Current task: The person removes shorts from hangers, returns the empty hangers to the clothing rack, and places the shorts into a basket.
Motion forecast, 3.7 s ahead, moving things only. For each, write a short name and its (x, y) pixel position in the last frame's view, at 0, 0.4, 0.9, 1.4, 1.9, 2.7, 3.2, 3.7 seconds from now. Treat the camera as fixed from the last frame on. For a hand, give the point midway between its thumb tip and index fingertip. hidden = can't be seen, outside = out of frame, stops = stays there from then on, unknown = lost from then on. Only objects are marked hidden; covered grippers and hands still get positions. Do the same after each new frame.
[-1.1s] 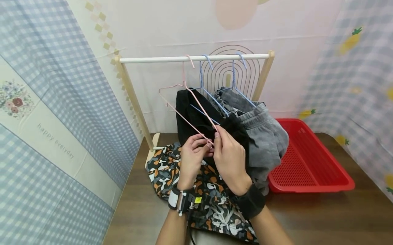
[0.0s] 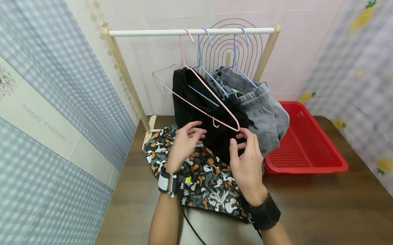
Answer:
orange camouflage shorts: (203, 175) (203, 175) (203, 175) (203, 175) (204, 172) (207, 174) (209, 180) (211, 188)
left hand: (202, 126) (193, 127) (189, 129) (177, 133) (178, 139) (181, 148) (179, 158) (189, 168)
right hand: (237, 134) (232, 148) (233, 163) (231, 179) (229, 185) (230, 187) (227, 187) (223, 185)

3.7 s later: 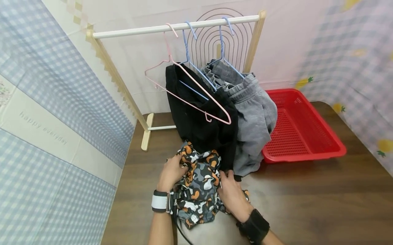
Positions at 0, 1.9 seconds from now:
orange camouflage shorts: (200, 182) (222, 187)
left hand: (187, 164) (224, 181)
right hand: (222, 179) (226, 194)

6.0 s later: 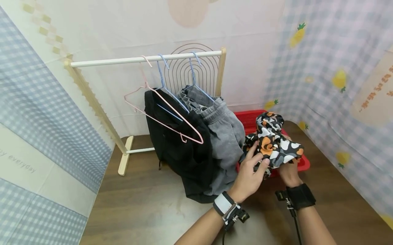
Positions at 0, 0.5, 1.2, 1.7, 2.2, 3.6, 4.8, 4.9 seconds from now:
orange camouflage shorts: (272, 144) (266, 141) (262, 142) (263, 144) (261, 143) (261, 146) stops
left hand: (271, 158) (266, 154) (260, 160) (259, 162) (257, 166) (252, 168) (234, 164) (232, 164)

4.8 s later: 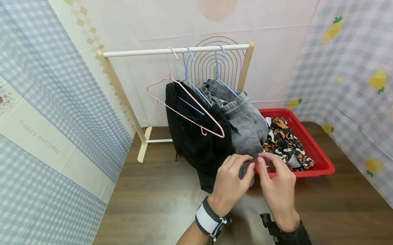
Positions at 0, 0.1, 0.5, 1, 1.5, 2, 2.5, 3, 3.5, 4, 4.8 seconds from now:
black shorts: (200, 136) (200, 136) (200, 136) (200, 136) (200, 136) (192, 132) (191, 131) (191, 130) (191, 133) (193, 133) (191, 127)
left hand: (254, 161) (252, 160) (242, 157) (231, 152) (227, 146) (220, 143) (218, 141) (219, 133) (218, 133) (222, 132) (224, 127)
right hand: (260, 157) (258, 155) (248, 146) (234, 133) (226, 123) (219, 116) (212, 110) (213, 112) (213, 110) (215, 109) (215, 101)

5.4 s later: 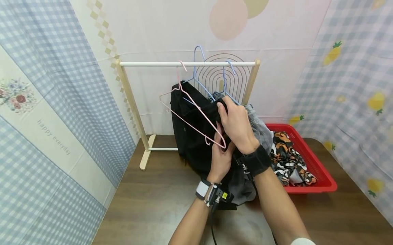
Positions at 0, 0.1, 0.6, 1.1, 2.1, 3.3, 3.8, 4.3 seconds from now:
black shorts: (196, 132) (197, 132) (195, 139) (198, 145) (204, 150) (211, 159) (216, 160) (220, 167)
blue hanger: (197, 95) (196, 95) (193, 100) (197, 109) (207, 119) (217, 139) (220, 147) (220, 155)
left hand: (228, 130) (228, 130) (223, 130) (223, 139) (230, 156) (233, 174) (225, 171) (226, 169)
right hand: (221, 104) (220, 103) (216, 108) (218, 118) (229, 134) (242, 163) (246, 172) (247, 181)

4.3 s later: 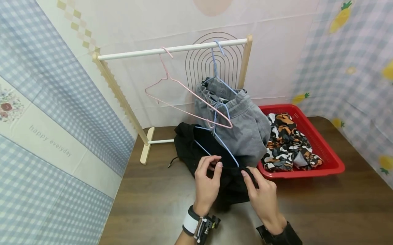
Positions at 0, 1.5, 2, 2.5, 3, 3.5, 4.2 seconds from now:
black shorts: (215, 160) (211, 170) (212, 168) (212, 171) (209, 168) stops
blue hanger: (215, 146) (218, 164) (214, 166) (210, 164) (213, 166) (223, 171) (235, 164)
left hand: (222, 160) (239, 177) (230, 171) (222, 167) (228, 171) (242, 180) (267, 190)
right hand: (245, 171) (251, 196) (254, 198) (253, 198) (250, 199) (265, 191) (267, 209)

